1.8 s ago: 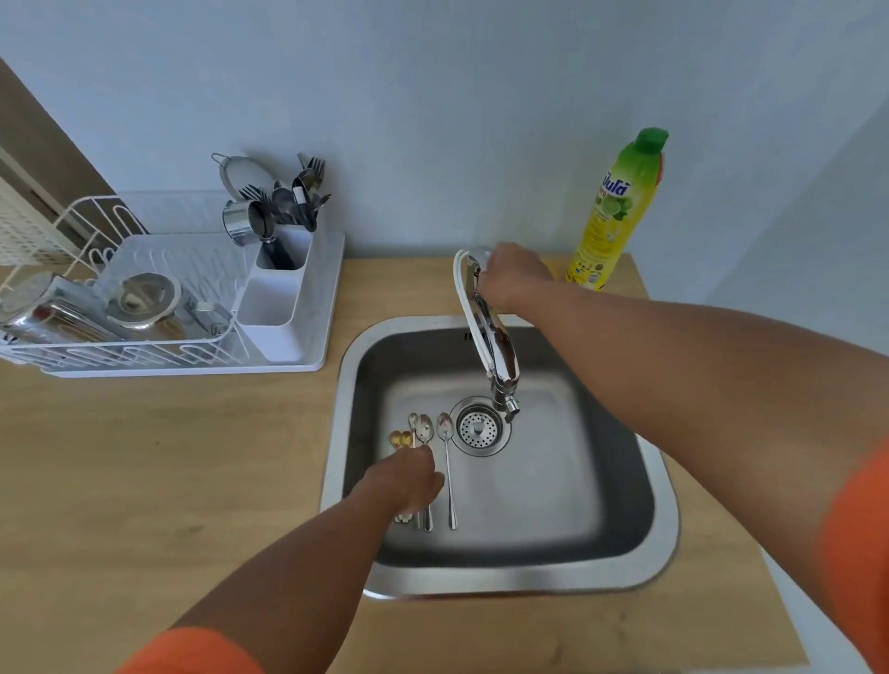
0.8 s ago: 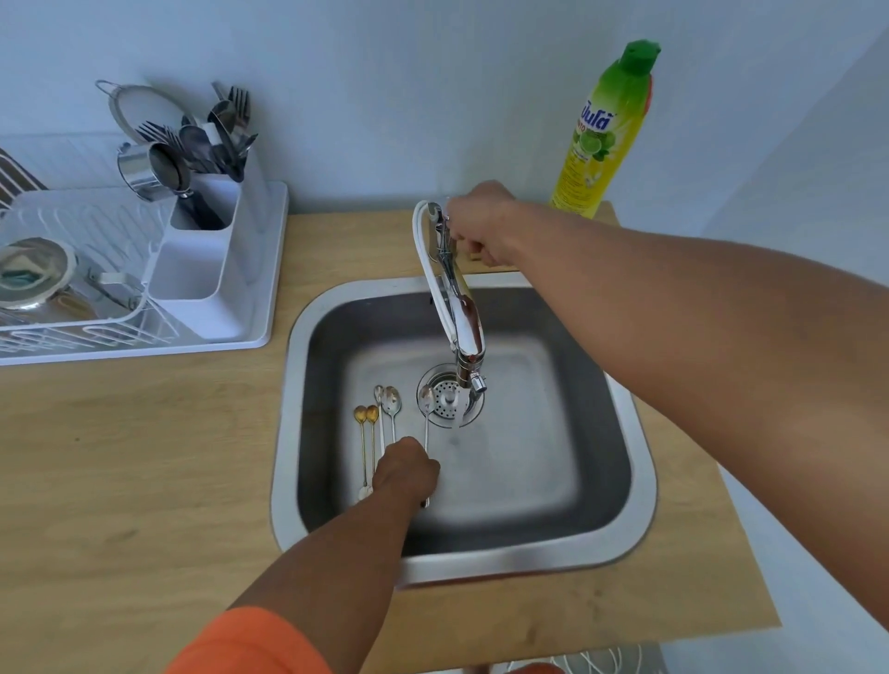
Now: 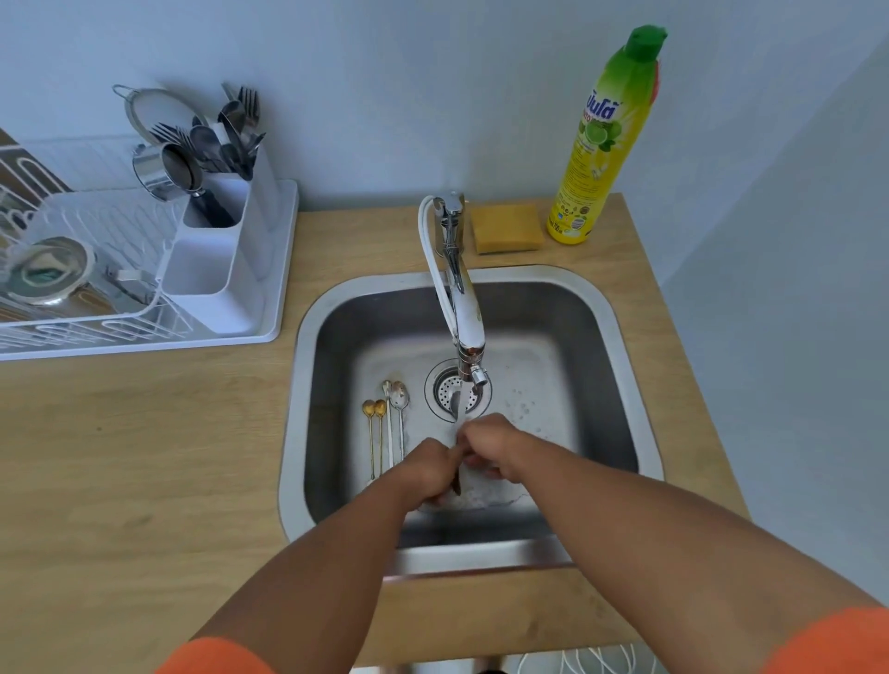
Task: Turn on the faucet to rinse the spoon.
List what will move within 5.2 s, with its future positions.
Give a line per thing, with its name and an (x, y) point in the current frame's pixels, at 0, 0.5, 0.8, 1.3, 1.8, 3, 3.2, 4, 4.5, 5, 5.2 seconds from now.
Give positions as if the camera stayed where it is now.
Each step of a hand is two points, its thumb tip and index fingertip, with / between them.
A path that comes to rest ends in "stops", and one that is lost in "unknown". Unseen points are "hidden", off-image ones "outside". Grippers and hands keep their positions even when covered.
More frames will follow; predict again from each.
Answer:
long silver spoon: (457, 443) (468, 444) (473, 451) (481, 466) (496, 464) (502, 477) (492, 475) (492, 470) (483, 451) stops
left hand: (456, 447)/(455, 474) (443, 431)/(454, 440) (450, 419)/(461, 424) (450, 395)/(458, 407) (467, 419)/(454, 413) (467, 417)/(474, 426) (465, 433)/(462, 426) (454, 420)/(464, 429) (458, 422)/(465, 423) (447, 412)/(466, 414) (457, 415)/(475, 418)
right hand: (466, 437)/(459, 443) (462, 437)/(458, 430) (457, 425)/(458, 436) (476, 448)/(467, 450) (482, 449)/(475, 456) (498, 471)/(484, 468) (479, 464)/(473, 472) (486, 466)/(479, 466) (483, 454)/(472, 458) (491, 445)/(472, 446) (486, 443)/(470, 450)

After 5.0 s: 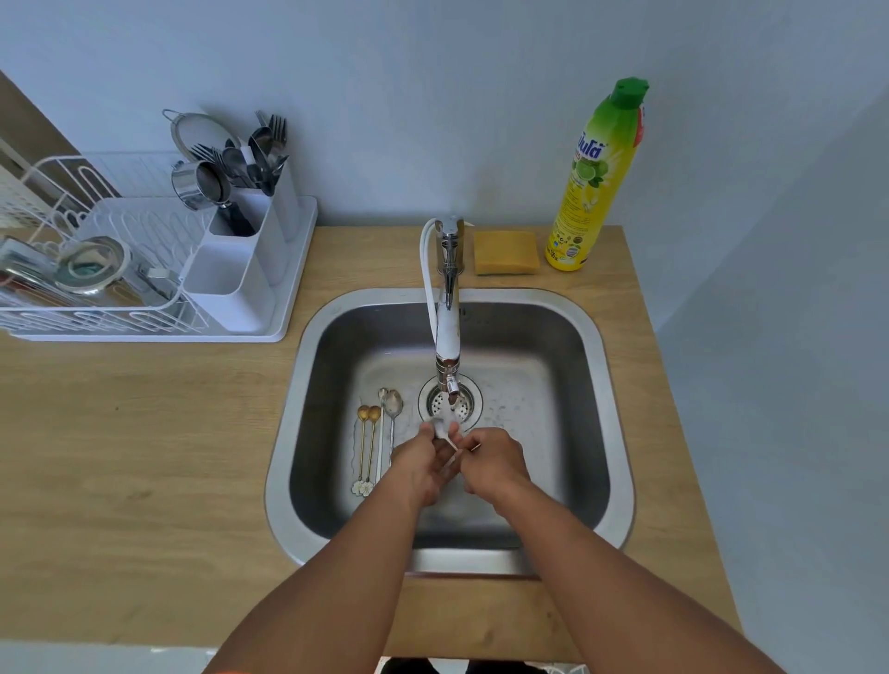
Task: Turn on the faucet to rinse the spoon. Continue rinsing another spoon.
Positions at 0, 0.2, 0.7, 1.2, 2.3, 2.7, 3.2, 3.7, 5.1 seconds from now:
long silver spoon: (465, 457) (464, 461) (470, 469) (452, 452) (454, 462) (454, 464) (445, 448) (450, 419) (485, 429)
left hand: (433, 421)/(452, 425) (443, 425)/(459, 430) (443, 432)/(456, 434) (456, 430)/(468, 431) (432, 405)/(462, 414) (436, 416)/(459, 421) (448, 426)/(464, 434) (440, 437)/(456, 465) (426, 465)/(426, 492)
right hand: (471, 457)/(452, 456) (466, 454)/(450, 459) (475, 469)/(460, 477) (460, 449)/(448, 459) (447, 457)/(445, 468) (449, 457)/(439, 471) (471, 422)/(459, 429) (453, 408)/(450, 410) (488, 413)/(481, 417)

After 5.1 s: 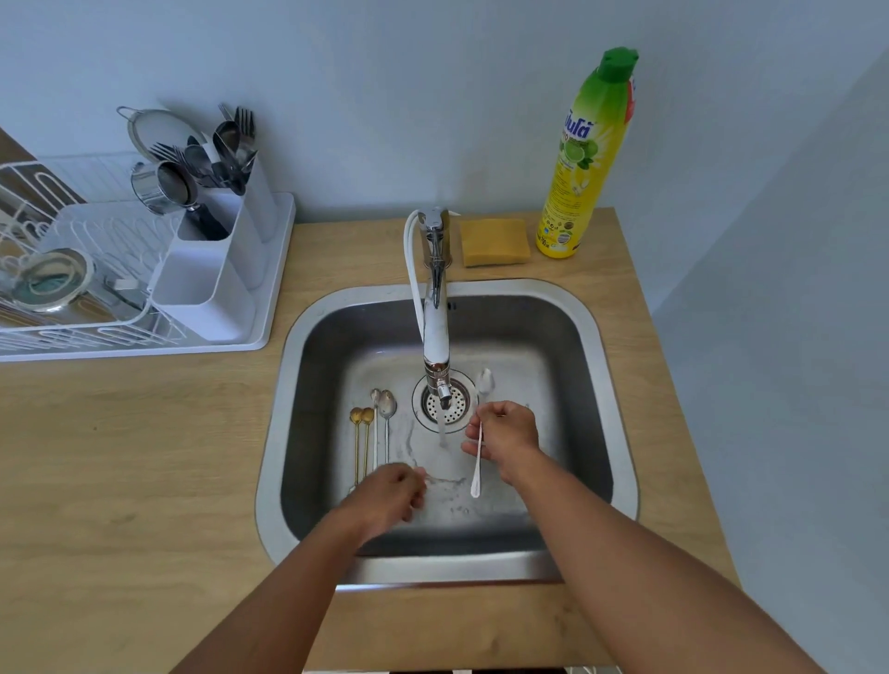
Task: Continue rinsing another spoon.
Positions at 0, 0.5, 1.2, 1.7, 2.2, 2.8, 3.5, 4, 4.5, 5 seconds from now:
long silver spoon: (388, 441) (388, 441) (390, 453) (381, 449) (412, 446) (454, 459) (465, 454) (470, 474) (459, 453) (480, 471)
left hand: (423, 469)/(425, 497) (387, 453)/(374, 467) (396, 462)/(388, 476) (387, 462)/(378, 465) (398, 457)/(397, 456) (428, 423)/(435, 436) (444, 423)/(453, 428) (442, 423)/(445, 430) (434, 426)/(440, 421) (430, 415)/(446, 431)
right hand: (485, 410)/(477, 415) (496, 418)/(491, 430) (488, 420)/(497, 433) (430, 430)/(432, 451) (406, 451)/(406, 455) (446, 434)/(440, 442) (463, 447)/(458, 455) (469, 474)/(456, 477) (453, 453)/(447, 451) (467, 467)/(462, 468)

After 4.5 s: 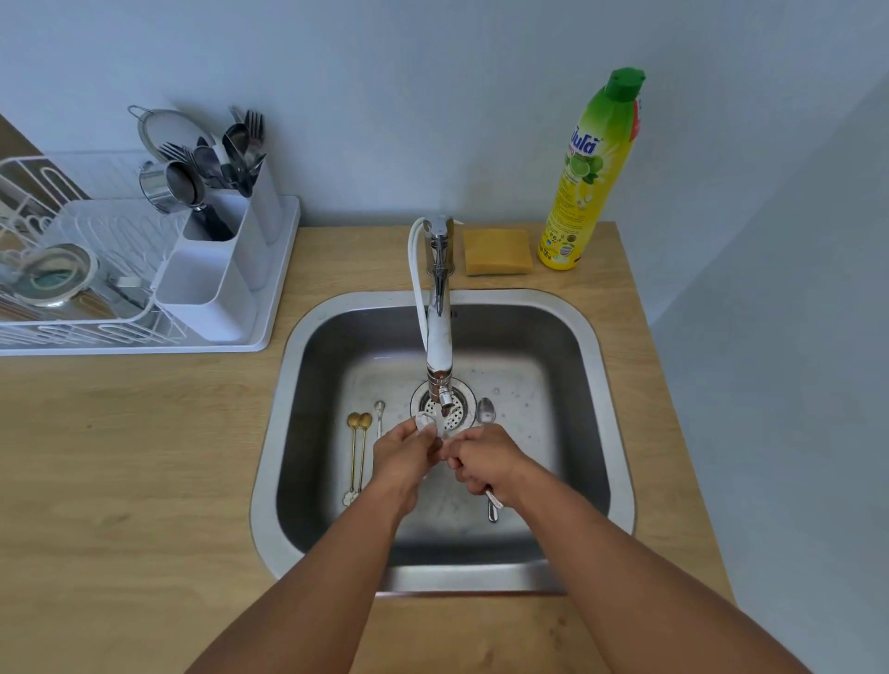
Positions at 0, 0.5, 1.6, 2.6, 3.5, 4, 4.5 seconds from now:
long silver spoon: (458, 460) (479, 480) (462, 465) (462, 463) (458, 468) (447, 474) (457, 474)
left hand: (432, 432)/(438, 428) (428, 422)/(444, 438) (442, 423)/(449, 421) (423, 412)/(441, 432) (404, 394)/(455, 425) (413, 396)/(441, 424) (426, 411)/(449, 423)
right hand: (451, 460)/(445, 459) (465, 475)/(459, 475) (446, 447)/(448, 457) (448, 453)/(446, 472) (444, 457)/(443, 463) (434, 456)/(433, 470) (447, 457)/(443, 466)

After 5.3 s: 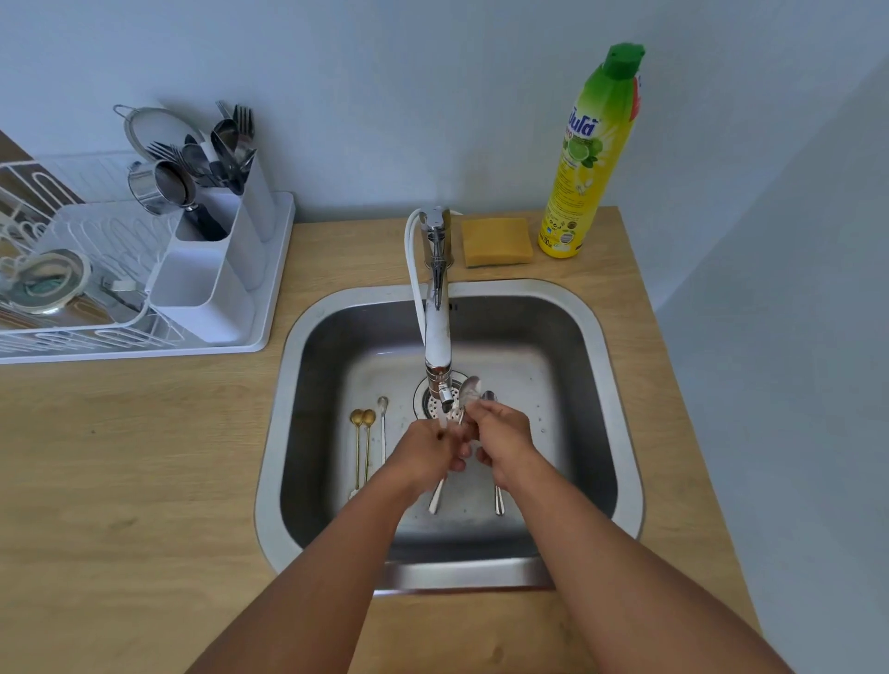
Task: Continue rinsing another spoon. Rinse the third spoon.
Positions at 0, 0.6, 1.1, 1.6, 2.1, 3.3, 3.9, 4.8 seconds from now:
long silver spoon: (453, 445) (453, 418) (455, 433) (500, 425) (498, 442) stops
slim silver spoon with a small bowl: (383, 443) (383, 443) (383, 443) (383, 443) (379, 438) (420, 441) (453, 466) (472, 474)
left hand: (455, 430)/(470, 444) (438, 438)/(456, 451) (444, 447)/(462, 464) (378, 455)/(377, 466) (386, 451)/(373, 462) (421, 452)/(421, 467) (433, 437)/(441, 443) (429, 417)/(452, 429)
right hand: (465, 402)/(460, 408) (456, 393)/(452, 402) (454, 417)/(449, 418) (511, 416)/(508, 428) (508, 429)/(513, 437) (475, 428)/(484, 441) (444, 443)/(443, 463) (459, 458)/(457, 475)

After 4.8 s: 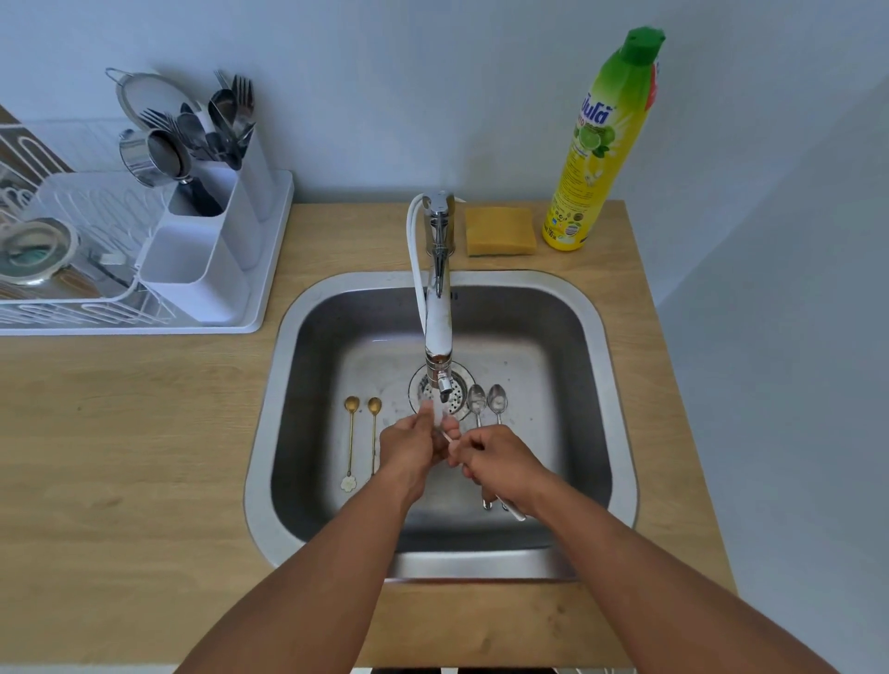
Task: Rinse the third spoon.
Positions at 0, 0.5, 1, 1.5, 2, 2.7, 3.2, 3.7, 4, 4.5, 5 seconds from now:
slim silver spoon with a small bowl: (475, 467) (468, 476) (476, 468) (471, 459) (485, 451) (485, 458) (474, 467) (418, 472) (422, 453) (426, 461) (429, 448)
left hand: (425, 407)/(447, 420) (431, 409)/(444, 424) (441, 420)/(445, 410) (427, 400)/(444, 414) (441, 403)/(456, 409) (431, 400)/(449, 417) (425, 409)/(437, 406) (427, 408)/(444, 414) (432, 387)/(442, 387) (435, 423)/(452, 434) (430, 423)/(444, 442)
right hand: (453, 450)/(451, 466) (450, 454)/(445, 471) (455, 440)/(456, 450) (450, 445)/(460, 460) (460, 439)/(475, 451) (469, 448)/(453, 464) (456, 444)/(448, 462) (448, 429)/(445, 440) (424, 444)/(423, 452) (441, 422)/(432, 429) (440, 414)/(432, 426)

